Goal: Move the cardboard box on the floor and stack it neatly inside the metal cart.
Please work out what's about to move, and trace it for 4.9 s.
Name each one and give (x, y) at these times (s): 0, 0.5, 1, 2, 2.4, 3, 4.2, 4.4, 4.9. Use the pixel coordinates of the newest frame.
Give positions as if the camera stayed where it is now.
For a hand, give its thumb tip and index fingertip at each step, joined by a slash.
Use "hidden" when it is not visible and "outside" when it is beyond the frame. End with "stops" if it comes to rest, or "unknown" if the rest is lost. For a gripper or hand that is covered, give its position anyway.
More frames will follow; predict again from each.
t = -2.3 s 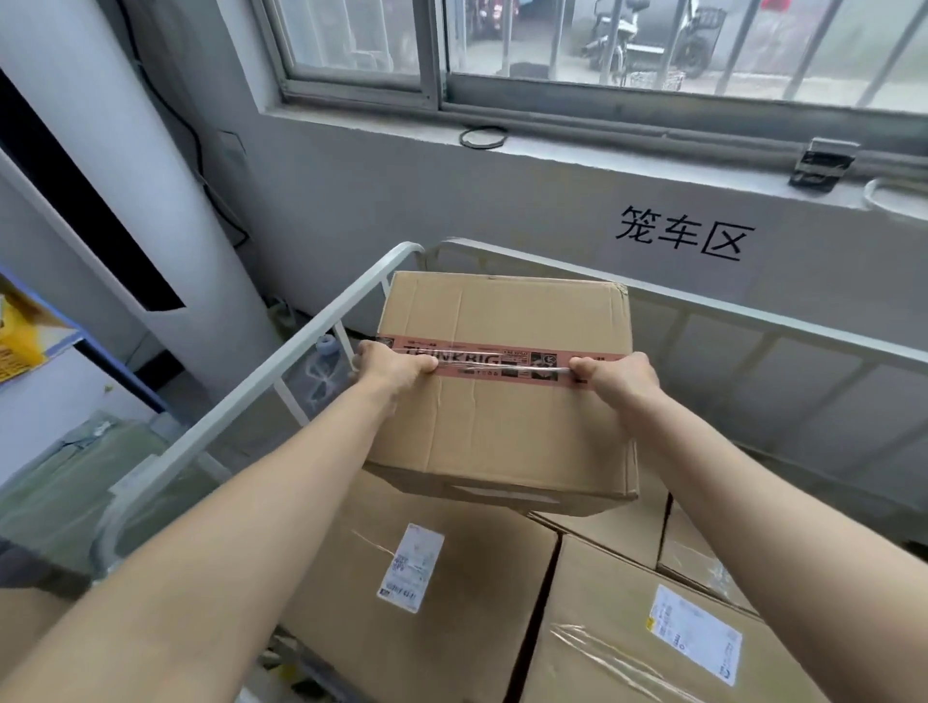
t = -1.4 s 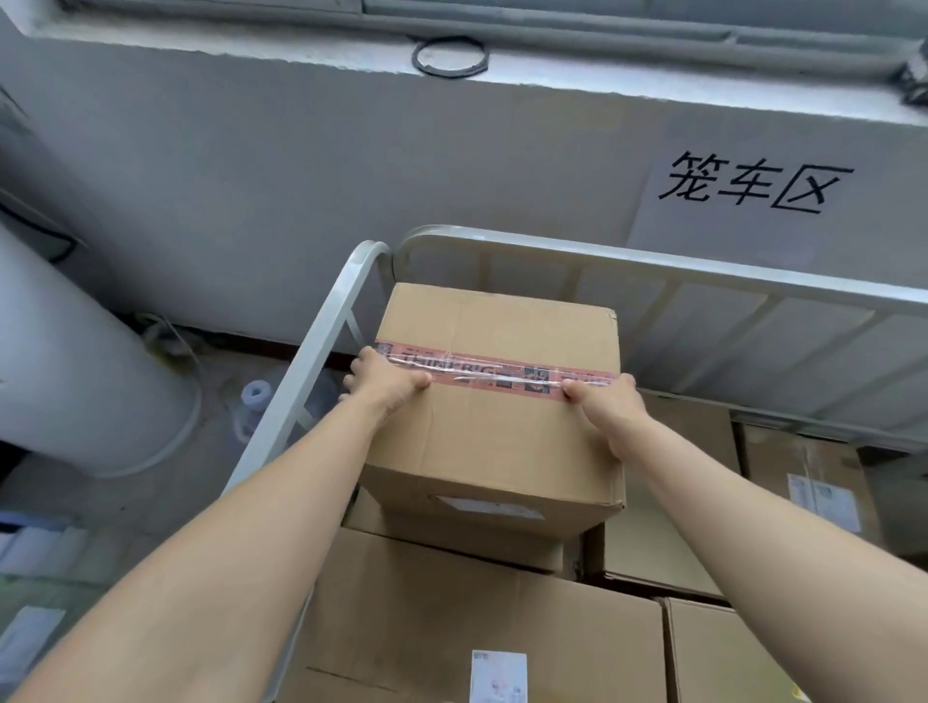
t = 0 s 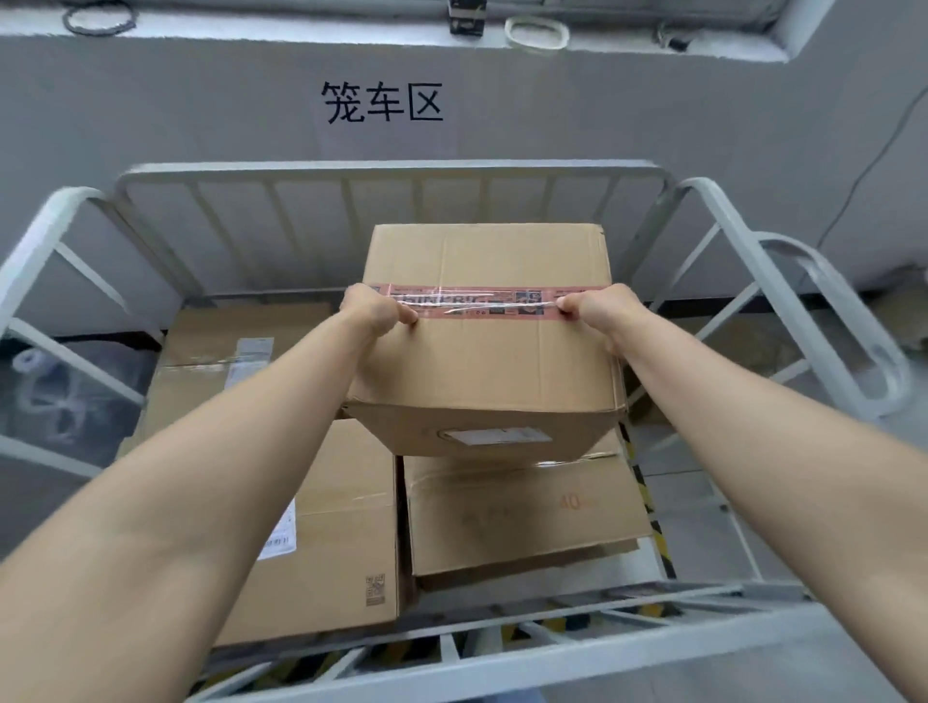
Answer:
cardboard box with red printed tape: (487, 330) (379, 379) (254, 438) (178, 481) stops
plain cardboard box with clear tape: (419, 357) (419, 357) (419, 357) (419, 357) (419, 357) (419, 357) (416, 346) (419, 346) (420, 320)
left hand: (417, 315)/(379, 302) (288, 383)/(244, 377) (100, 459)/(44, 472) (415, 314)/(385, 291) (513, 335)/(486, 324) (460, 355)/(438, 346) (397, 369)/(361, 369) (397, 367)/(357, 370) (397, 341)/(353, 351)
right hand: (557, 298)/(585, 297) (433, 342)/(458, 335) (264, 398)/(305, 380) (469, 319)/(484, 317) (558, 317)/(573, 316) (516, 349)/(529, 347) (437, 352)/(474, 348) (443, 346)/(468, 350) (452, 313)/(474, 314)

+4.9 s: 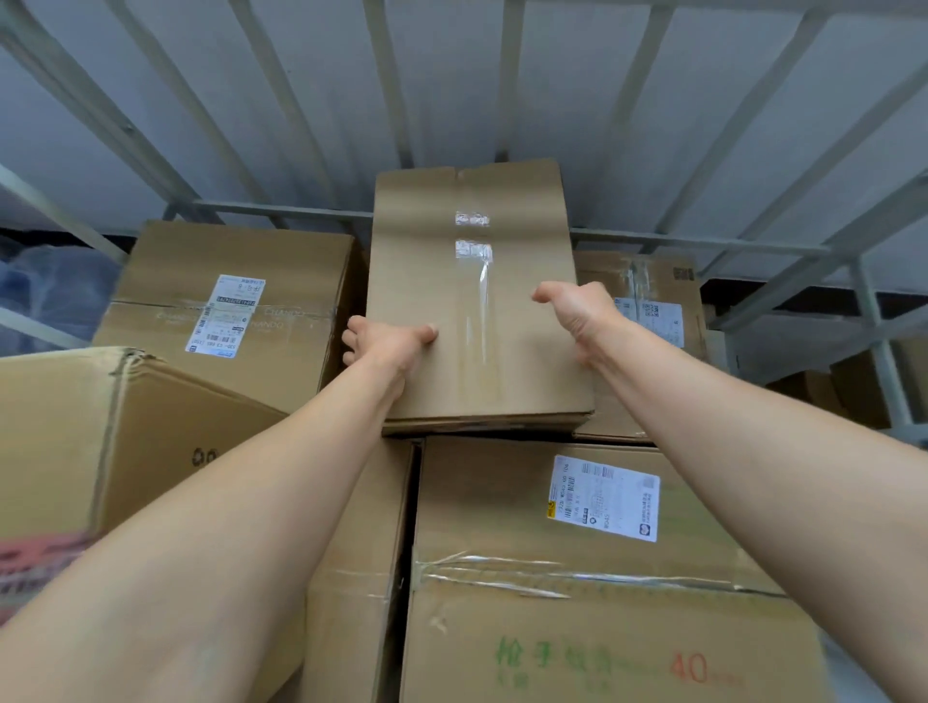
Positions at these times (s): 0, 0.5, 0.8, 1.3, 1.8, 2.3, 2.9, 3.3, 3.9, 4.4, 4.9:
cardboard box with red printed tape: (109, 457) (109, 457) (109, 457) (109, 457) (109, 457) (109, 457) (109, 457) (109, 457) (151, 480) (188, 455) (231, 309)
plain cardboard box with clear tape: (476, 297) (561, 334) (572, 469) (563, 495) (550, 493) (559, 507) (555, 577) (570, 608) (580, 599) stops
left hand: (434, 322)/(365, 326) (501, 393)/(401, 376) (523, 548)/(427, 514) (531, 455)/(481, 381) (583, 382)/(571, 313) (499, 408)/(442, 379) (454, 547)/(408, 521) (422, 494)/(405, 494) outside outside outside
right hand: (536, 289)/(575, 293) (678, 373)/(741, 371) (706, 528)/(759, 520) (718, 600)/(733, 603) (701, 603)/(718, 669) (762, 564)/(813, 588) (735, 555)/(781, 566) (703, 498)/(757, 478) outside/(85, 518) outside/(99, 467) (74, 180)/(217, 160)

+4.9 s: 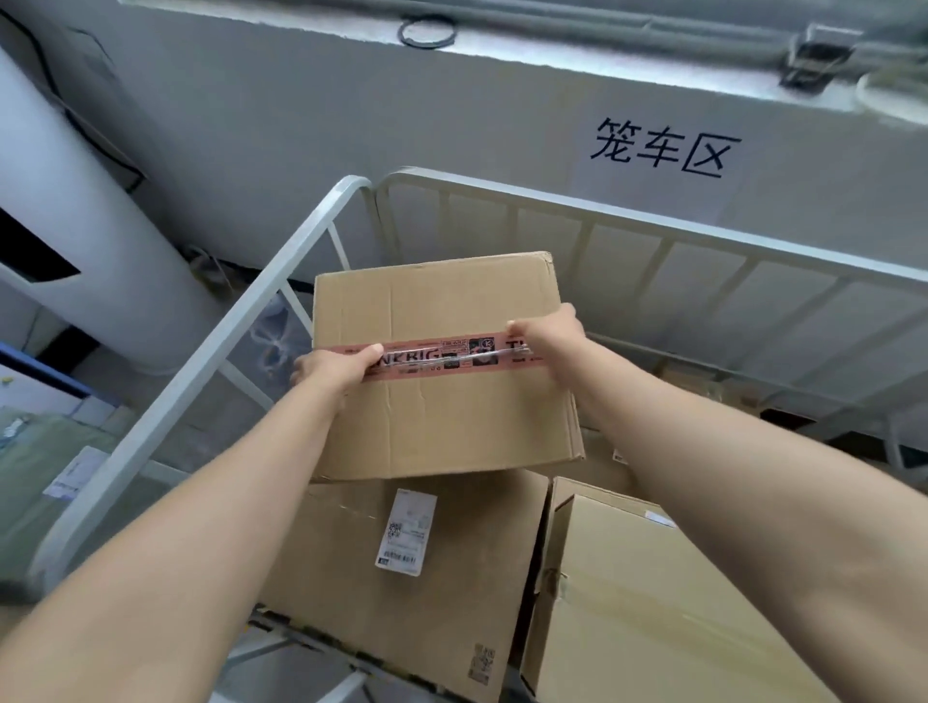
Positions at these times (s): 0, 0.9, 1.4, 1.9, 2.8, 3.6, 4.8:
cardboard box with red printed tape: (442, 365) (413, 395) (510, 356) (606, 367) (619, 396) (628, 388) (628, 388)
left hand: (380, 342)/(310, 360) (396, 339)/(353, 320) (477, 314)/(422, 301) (571, 344)/(532, 330) (578, 380)/(552, 366) (756, 333)/(756, 299) unknown
right hand: (512, 325)/(549, 319) (476, 394)/(517, 424) (573, 321)/(610, 333) (655, 344)/(695, 353) (658, 397)/(699, 383) (829, 374)/(851, 363) unknown

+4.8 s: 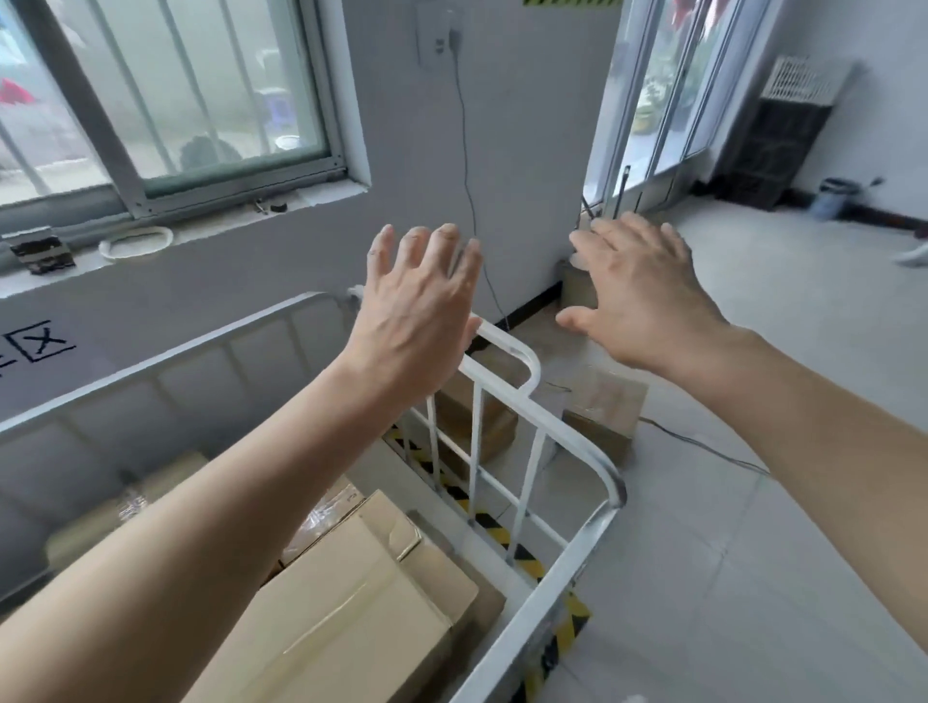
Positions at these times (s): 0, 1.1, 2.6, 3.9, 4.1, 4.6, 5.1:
SF Express cardboard box with black stamp: (605, 410) (605, 410) (609, 399) (646, 250) (654, 202) (644, 204) (551, 307)
left hand: (472, 315)/(467, 238) (685, 237)/(675, 210) (613, 398)/(594, 407) (666, 231)/(637, 259) (691, 180)/(662, 211) (774, 155)/(761, 217) (724, 293)/(768, 444)
right hand: (554, 304)/(573, 235) (710, 242)/(711, 220) (628, 374)/(626, 366) (680, 205)/(658, 219) (702, 150)/(663, 170) (694, 132)/(607, 163) (646, 177)/(538, 188)

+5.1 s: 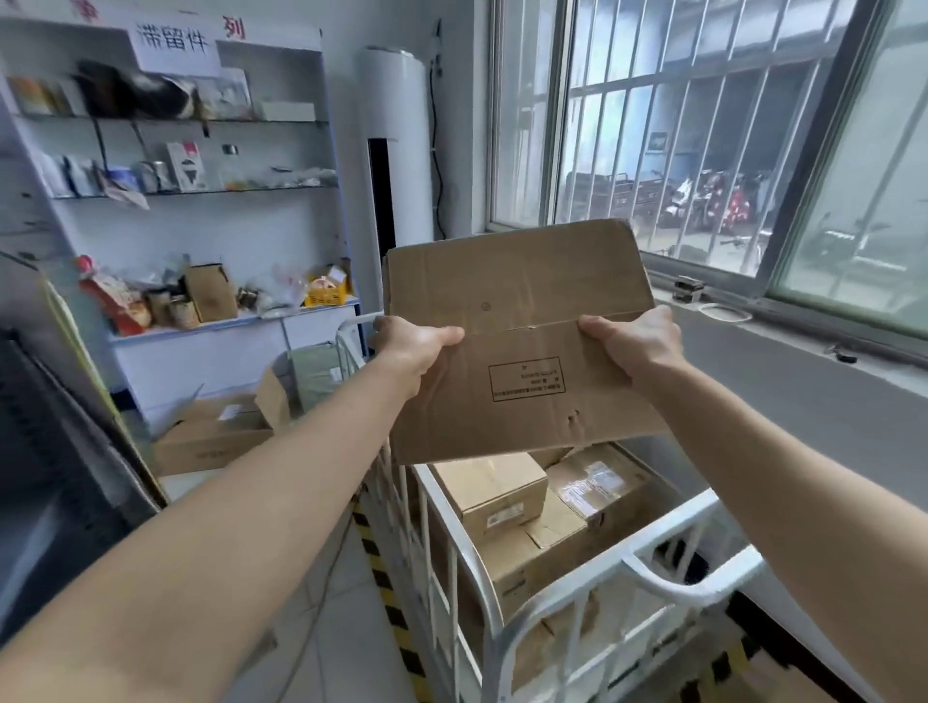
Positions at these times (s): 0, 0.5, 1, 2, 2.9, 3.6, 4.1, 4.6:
SF Express cardboard box with black stamp: (522, 341) (469, 304) (458, 309) (464, 318) (436, 373) (445, 366) (475, 355) (482, 346)
left hand: (461, 323)/(397, 323) (427, 289)/(382, 294) (417, 290)/(401, 292) (434, 292)/(426, 296) (413, 344)/(402, 343) (428, 338)/(426, 329) (449, 330)/(443, 324) (452, 330)/(452, 326)
right hand: (573, 309)/(628, 319) (502, 273)/(543, 282) (474, 284)/(508, 297) (474, 300)/(495, 310) (448, 351)/(463, 359) (457, 350)/(469, 361) (470, 343)/(483, 352) (474, 342)/(491, 343)

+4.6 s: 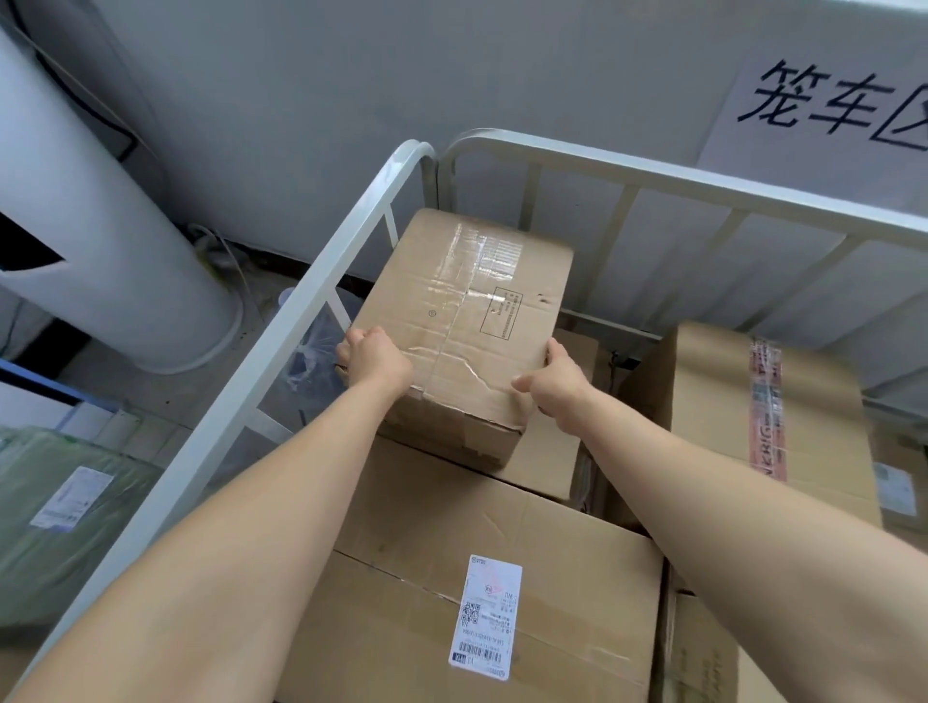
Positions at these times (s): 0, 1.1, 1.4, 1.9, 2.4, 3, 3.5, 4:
cardboard box with red printed tape: (761, 420) (743, 444) (736, 438) (729, 439) (745, 448) (760, 446) stops
small taped cardboard box with white label: (899, 490) (899, 490) (899, 490) (899, 490) (899, 490) (879, 514) (860, 499) (901, 522)
left hand: (401, 360)/(376, 338) (716, 470)/(667, 430) (702, 458)/(667, 439) (681, 467)/(651, 439) (719, 464)/(704, 421) outside (917, 544)/(926, 514) outside
right hand: (518, 380)/(542, 343) (847, 495)/(883, 500) (815, 482)/(865, 494) (791, 486)/(854, 499) (872, 515)/(896, 520) outside (896, 543)/(923, 542) outside

